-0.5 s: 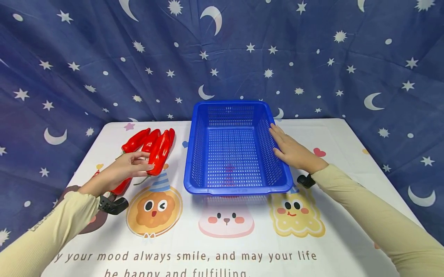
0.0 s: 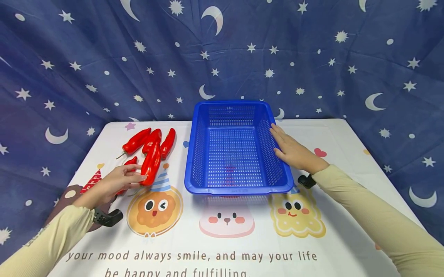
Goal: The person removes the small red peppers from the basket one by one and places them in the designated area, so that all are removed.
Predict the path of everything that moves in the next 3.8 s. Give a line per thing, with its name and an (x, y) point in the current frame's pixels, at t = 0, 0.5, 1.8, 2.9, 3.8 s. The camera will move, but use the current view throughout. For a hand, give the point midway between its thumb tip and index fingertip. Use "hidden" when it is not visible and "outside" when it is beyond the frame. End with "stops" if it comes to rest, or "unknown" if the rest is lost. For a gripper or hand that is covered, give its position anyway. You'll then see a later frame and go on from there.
small red pepper: (151, 164) (146, 172) (144, 178) stops
left hand: (145, 172) (140, 179) (136, 184) (133, 180) unknown

